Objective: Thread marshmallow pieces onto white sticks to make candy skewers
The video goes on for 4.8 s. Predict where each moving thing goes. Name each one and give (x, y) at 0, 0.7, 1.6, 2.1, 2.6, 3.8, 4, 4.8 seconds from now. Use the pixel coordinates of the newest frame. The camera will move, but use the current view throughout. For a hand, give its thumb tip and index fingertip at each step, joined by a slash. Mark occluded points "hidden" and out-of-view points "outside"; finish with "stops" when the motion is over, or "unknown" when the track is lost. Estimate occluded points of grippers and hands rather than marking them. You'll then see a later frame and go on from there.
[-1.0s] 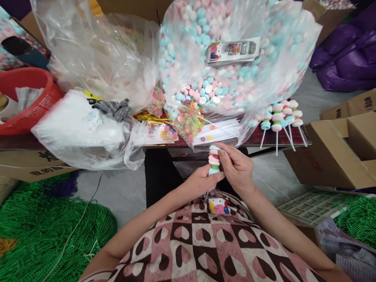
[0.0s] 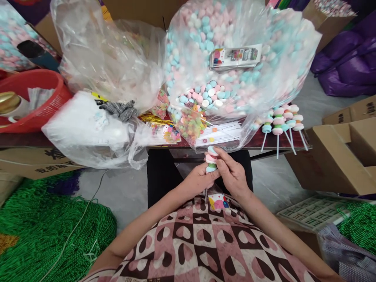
marshmallow skewer on white stick: (211, 162) (180, 132) (197, 138) (211, 124) (208, 128) (205, 128) (207, 123) (222, 151)
clear printed candy wrapper: (213, 200) (209, 150) (209, 144) (200, 162) (203, 157) (203, 158) (203, 156) (181, 142)
left hand: (224, 169)/(215, 175) (195, 136)/(200, 133) (206, 154)/(208, 153) (202, 160)/(196, 168) (199, 154)/(199, 156) (201, 153)/(195, 162) (196, 150)/(194, 163) (174, 137)/(178, 151)
right hand: (218, 161)/(211, 149) (205, 167)/(197, 166) (210, 158)/(207, 163) (221, 145)/(218, 145) (214, 148)/(211, 145) (213, 150)/(209, 145) (213, 146)/(209, 143) (240, 166)/(235, 163)

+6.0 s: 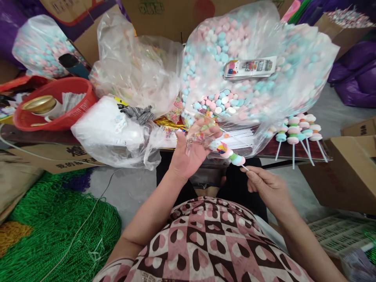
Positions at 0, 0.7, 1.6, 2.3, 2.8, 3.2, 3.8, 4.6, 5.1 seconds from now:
marshmallow skewer on white stick: (231, 155) (220, 151) (211, 154) (208, 155) (211, 153) (207, 156) (208, 160) (211, 157) (224, 141)
clear printed candy wrapper: (206, 139) (203, 128) (194, 130) (190, 131) (192, 130) (191, 135) (192, 137) (184, 135) (186, 139)
left hand: (180, 125)/(208, 127) (213, 133)/(219, 135) (205, 132)/(215, 139) (196, 128)/(200, 133) (216, 141)/(218, 144) (195, 128)/(200, 131) (202, 137)/(210, 142) (191, 133)/(196, 134) (190, 133)/(192, 132)
right hand: (247, 171)/(241, 169) (232, 170)/(225, 171) (225, 172)/(220, 174) (223, 172)/(219, 171) (223, 168)/(218, 171) (223, 171)/(218, 169) (220, 174)/(217, 181) (225, 171)/(220, 170) (229, 162)/(226, 162)

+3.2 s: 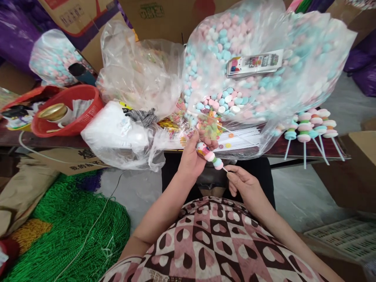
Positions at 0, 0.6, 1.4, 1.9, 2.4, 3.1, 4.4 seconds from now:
marshmallow skewer on white stick: (211, 157) (212, 161) (215, 157) (228, 141) (233, 133) (220, 137) (235, 163)
clear printed candy wrapper: (194, 136) (195, 138) (187, 136) (189, 140) (194, 143) (206, 149) (196, 145)
left hand: (197, 129)/(203, 132) (204, 138)/(214, 143) (193, 134)/(199, 134) (193, 134)/(195, 133) (200, 136)/(203, 136) (216, 148)/(217, 149) (185, 134)/(190, 134)
right hand: (227, 172)/(222, 169) (224, 175)/(221, 182) (229, 172)/(225, 171) (233, 163)/(230, 163) (232, 155)/(230, 156) (226, 158)/(224, 159) (249, 182)/(243, 183)

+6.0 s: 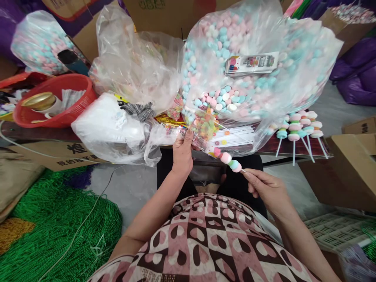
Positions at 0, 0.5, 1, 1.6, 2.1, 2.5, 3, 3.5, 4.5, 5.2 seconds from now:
marshmallow skewer on white stick: (228, 159) (224, 163) (218, 159) (213, 156) (213, 157) (218, 157) (219, 159) (219, 158) (214, 160) (213, 159)
clear printed candy wrapper: (201, 143) (201, 144) (201, 135) (196, 138) (193, 135) (199, 135) (200, 137) (201, 135) (199, 134) (202, 138)
left hand: (192, 128)/(193, 134) (192, 130)/(193, 133) (209, 135)/(211, 135) (208, 138)/(208, 134) (216, 145)/(216, 145) (220, 149)/(221, 143) (211, 138)/(215, 141) (206, 136)/(214, 138) (205, 131)/(210, 138) (211, 136)/(214, 141)
right hand: (243, 173)/(240, 171) (238, 175)/(235, 173) (233, 172)/(227, 173) (225, 171)/(221, 169) (225, 168)/(221, 173) (226, 172)/(225, 172) (230, 170)/(225, 173) (229, 170)/(224, 175) (223, 172)/(221, 180) (222, 173)/(218, 180)

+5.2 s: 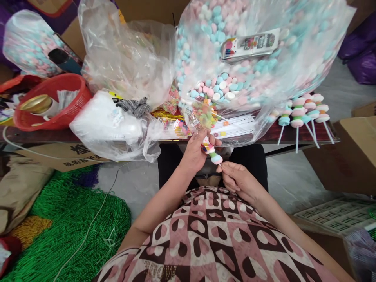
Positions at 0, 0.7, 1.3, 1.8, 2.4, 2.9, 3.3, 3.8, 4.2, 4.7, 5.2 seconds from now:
marshmallow skewer on white stick: (211, 151) (210, 145) (209, 143) (206, 145) (202, 144) (204, 142) (213, 134) (216, 139) (208, 131) (202, 132) (227, 147)
clear printed candy wrapper: (198, 130) (199, 127) (200, 128) (195, 132) (196, 136) (198, 134) (208, 123) (208, 130) (205, 127) (199, 126) (230, 143)
left hand: (207, 127)/(211, 133) (219, 137)/(218, 144) (218, 138)/(219, 141) (211, 132)/(212, 138) (193, 123)/(204, 125) (210, 134)/(215, 139) (219, 143)/(219, 152) (226, 150)/(221, 160) (215, 133)/(219, 134) (216, 144)/(222, 139) (234, 163)/(223, 169)
right hand: (221, 165)/(218, 171) (223, 163)/(217, 166) (219, 159)/(216, 165) (219, 160)/(214, 167) (217, 162)/(211, 165) (217, 159)/(213, 162) (224, 155)/(218, 159) (225, 156)/(216, 152) (222, 160)/(216, 148) (242, 145)/(234, 145) (220, 145)/(221, 139)

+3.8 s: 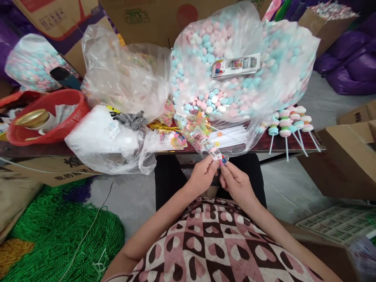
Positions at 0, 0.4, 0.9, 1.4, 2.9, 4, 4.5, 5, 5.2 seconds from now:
marshmallow skewer on white stick: (210, 150) (203, 143) (196, 144) (221, 158) (139, 143) (138, 143) (165, 134) (169, 133) (176, 132)
clear printed candy wrapper: (203, 142) (200, 139) (194, 139) (223, 155) (137, 140) (137, 140) (165, 129) (169, 129) (176, 128)
gold twist tie: hidden hidden hidden hidden hidden (171, 129) (169, 145) (174, 146) (176, 146)
left hand: (221, 161)/(217, 170) (209, 146)/(213, 145) (210, 156)/(216, 150) (228, 174)/(219, 180) (145, 148)/(155, 154) (145, 148)/(154, 153) (170, 145)/(171, 152) (169, 142)/(176, 152) (173, 142)/(179, 154)
right hand: (220, 167)/(212, 163) (218, 171)/(211, 159) (235, 156)/(228, 155) (214, 156)/(215, 150) (173, 127)/(176, 129) (177, 126)/(177, 128) (172, 147)/(174, 150) (178, 146)/(177, 147) (179, 146)/(183, 151)

